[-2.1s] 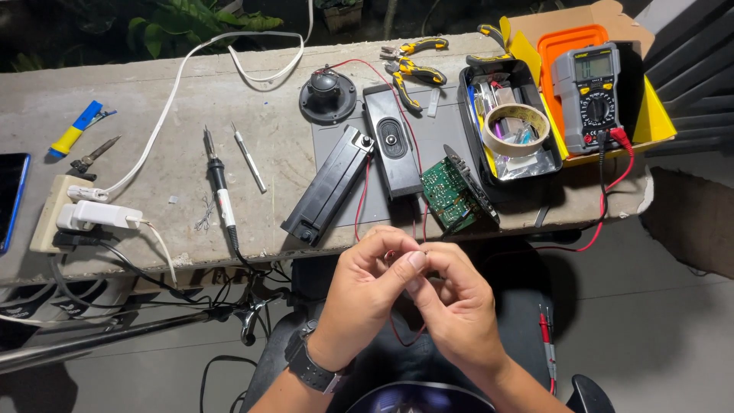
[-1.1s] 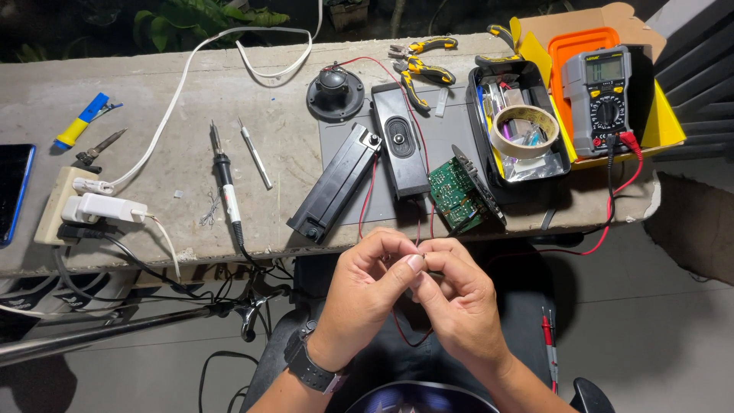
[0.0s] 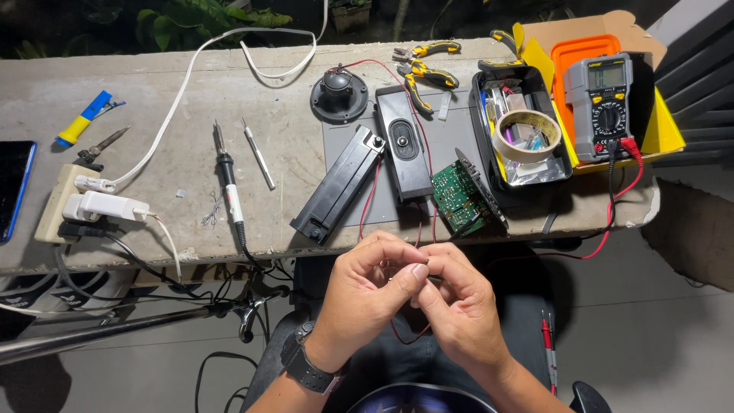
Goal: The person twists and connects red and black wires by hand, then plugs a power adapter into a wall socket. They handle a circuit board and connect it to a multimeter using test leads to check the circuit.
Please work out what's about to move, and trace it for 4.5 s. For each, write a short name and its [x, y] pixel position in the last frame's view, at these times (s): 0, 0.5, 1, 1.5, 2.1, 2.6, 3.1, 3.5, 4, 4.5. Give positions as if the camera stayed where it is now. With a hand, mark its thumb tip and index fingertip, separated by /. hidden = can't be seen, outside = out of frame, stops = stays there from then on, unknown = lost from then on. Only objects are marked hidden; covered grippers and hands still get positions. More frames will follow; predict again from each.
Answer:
red and black speaker wires: [413, 287] [414, 279] [425, 283] [437, 270] [441, 293] [441, 291] [441, 272] [439, 295] [441, 277] [437, 296]
left hand: [423, 270]/[423, 262] [421, 266]/[423, 267] [429, 281]/[433, 282] [439, 285]/[429, 302] [432, 289]/[438, 292] [433, 293]/[442, 297] [439, 290]/[427, 302] [430, 290]/[435, 291] stops
right hand: [412, 278]/[407, 291] [440, 272]/[434, 264] [447, 276]/[443, 277] [449, 284]/[452, 295] [461, 298]/[457, 284] [453, 300]/[453, 288] [443, 291]/[465, 305] [456, 296]/[457, 282] [448, 287]/[459, 300] [452, 301]/[450, 289]

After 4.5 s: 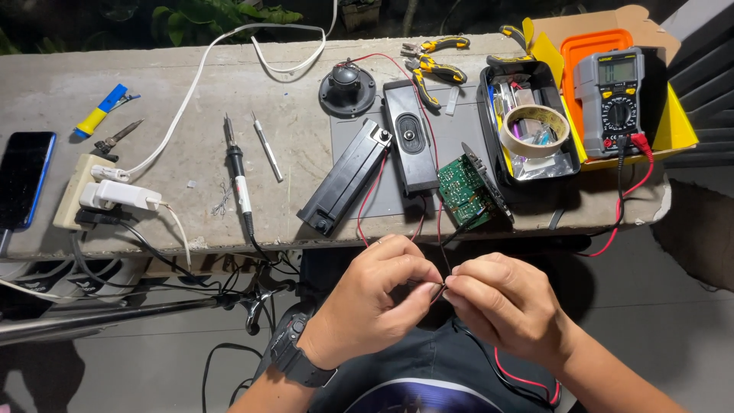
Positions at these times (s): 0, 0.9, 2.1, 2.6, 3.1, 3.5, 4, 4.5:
red and black speaker wires: [438, 288] [412, 283] [375, 298] [370, 315] [372, 315] [326, 281] stops
black rectangular speaker: [344, 177] [344, 177] [344, 177] [344, 177] [344, 177] [344, 177] [360, 156] [331, 155]
left hand: [436, 283]/[436, 285] [416, 275]/[418, 276] [348, 270]/[372, 244] [372, 304]/[375, 273] [365, 289]/[367, 287] [334, 277]/[342, 259] [368, 189]/[342, 163] [351, 167]/[329, 156]
right hand: [453, 294]/[451, 282] [450, 266]/[450, 264] [462, 247]/[452, 248] [411, 330]/[403, 290] [410, 322]/[414, 307] [459, 283]/[453, 258] [394, 180]/[409, 150] [397, 181]/[409, 141]

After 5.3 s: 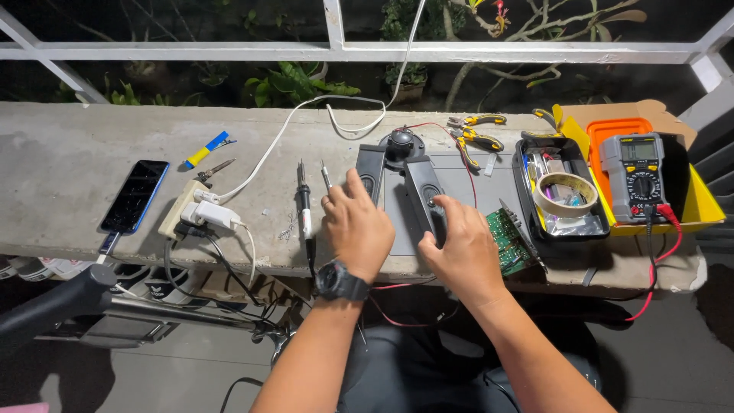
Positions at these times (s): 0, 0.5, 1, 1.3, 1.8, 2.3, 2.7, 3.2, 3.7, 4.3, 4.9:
black rectangular speaker: [429, 198] [409, 198] [411, 206] [411, 206] [411, 206] [411, 206] [411, 206] [411, 206] [411, 206] [408, 202] [400, 202]
round black tweeter: [401, 147] [401, 147] [401, 147] [396, 151] [412, 114] [398, 139] [390, 137] [401, 136] stops
left hand: [377, 211]/[349, 172] [391, 203]/[357, 177] [396, 209]/[373, 181] [394, 246]/[386, 223] [394, 245]/[387, 229] [402, 252]/[395, 234] [400, 253]/[392, 234] [384, 245]/[375, 224] [394, 236]/[374, 197] [391, 237]/[371, 198] [379, 242]/[362, 210]
right hand: [428, 236]/[437, 198] [407, 235]/[417, 195] [428, 153]/[415, 137] [416, 159]/[389, 140] [422, 109]/[414, 99] [415, 131]/[405, 133] [414, 94]/[408, 103] [403, 117]/[387, 110] [403, 113]/[410, 88] [402, 224]/[417, 189] [387, 254]/[406, 211]

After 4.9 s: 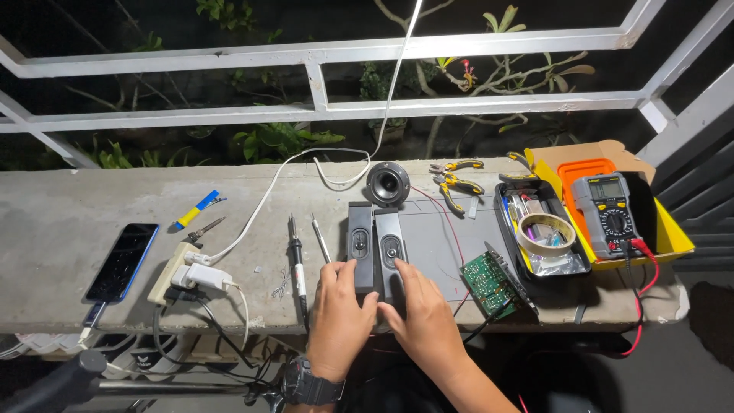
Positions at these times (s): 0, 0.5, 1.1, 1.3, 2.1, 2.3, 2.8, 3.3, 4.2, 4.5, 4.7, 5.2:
black rectangular speaker: [360, 244] [362, 243] [385, 250] [387, 251] [394, 252] stops
black rectangular speaker: [391, 252] [414, 252] [422, 246] [421, 246] [423, 250] stops
left hand: [374, 294]/[355, 263] [383, 275]/[345, 245] [408, 285]/[375, 255] [416, 294]/[375, 256] [408, 303]/[375, 251] [370, 317]/[358, 278] outside/[339, 379] outside/[348, 407] outside outside outside outside
right hand: [382, 306]/[397, 262] [409, 301]/[429, 267] [419, 303]/[433, 266] [418, 304]/[436, 261] [426, 311]/[440, 259] [450, 323]/[458, 285] outside/[420, 410] [483, 405]/[445, 387] [496, 386]/[479, 373] outside outside outside

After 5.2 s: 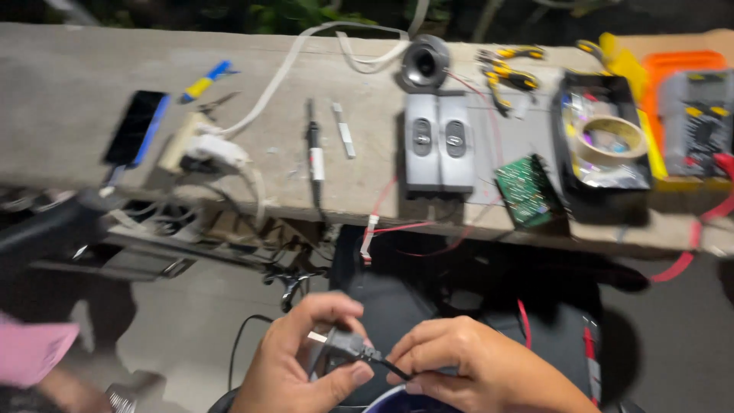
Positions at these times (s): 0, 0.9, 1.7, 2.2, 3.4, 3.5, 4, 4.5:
black power plug with cord: [344, 343] [238, 261] [238, 193] [243, 202] [213, 162] [208, 167] hidden hidden
metal cane with black handle: [132, 239] [132, 239] [159, 241] [98, 277] outside stops
left hand: [369, 366]/[357, 312] [245, 286]/[261, 315] [203, 244]/[192, 239] [150, 266]/[148, 268] [169, 217]/[165, 208] [164, 185]/[153, 171] [164, 168]/[164, 154] [169, 167]/[164, 154]
right hand: [405, 381]/[392, 385] [282, 288]/[264, 256] [199, 219]/[189, 224] [205, 228]/[196, 235] [212, 175]/[218, 166] [213, 177]/[215, 163] [202, 176]/[212, 167] [217, 175]/[226, 169]

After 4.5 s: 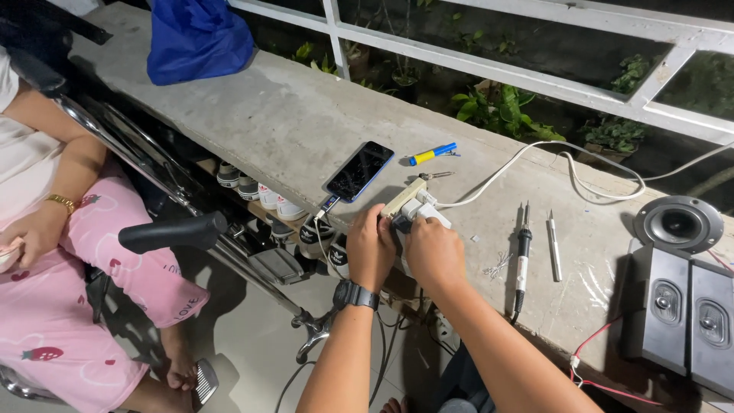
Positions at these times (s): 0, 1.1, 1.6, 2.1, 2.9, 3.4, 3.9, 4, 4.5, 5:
black power plug with cord: hidden [413, 274] [429, 290] [400, 314] [407, 294] [379, 303] [389, 311] [389, 309] [397, 262] [406, 226]
black soldering iron plug: [401, 224] hidden [369, 282] hidden hidden hidden hidden hidden hidden hidden
left hand: [385, 218]/[383, 205] [414, 307]/[421, 296] [377, 305]/[380, 300] [398, 331]/[401, 329] [372, 316]/[370, 316] [377, 329]/[377, 309] [364, 342]/[362, 360] [354, 350]/[356, 370] [370, 261]/[371, 257] [385, 218]/[382, 204]
right hand: [414, 238]/[423, 235] [416, 289]/[422, 281] [426, 296]/[433, 285] [402, 330]/[404, 314] [403, 303]/[410, 304] [380, 318]/[384, 304] [389, 320]/[394, 304] [389, 317]/[392, 308] [403, 268]/[406, 258] [409, 238]/[413, 228]

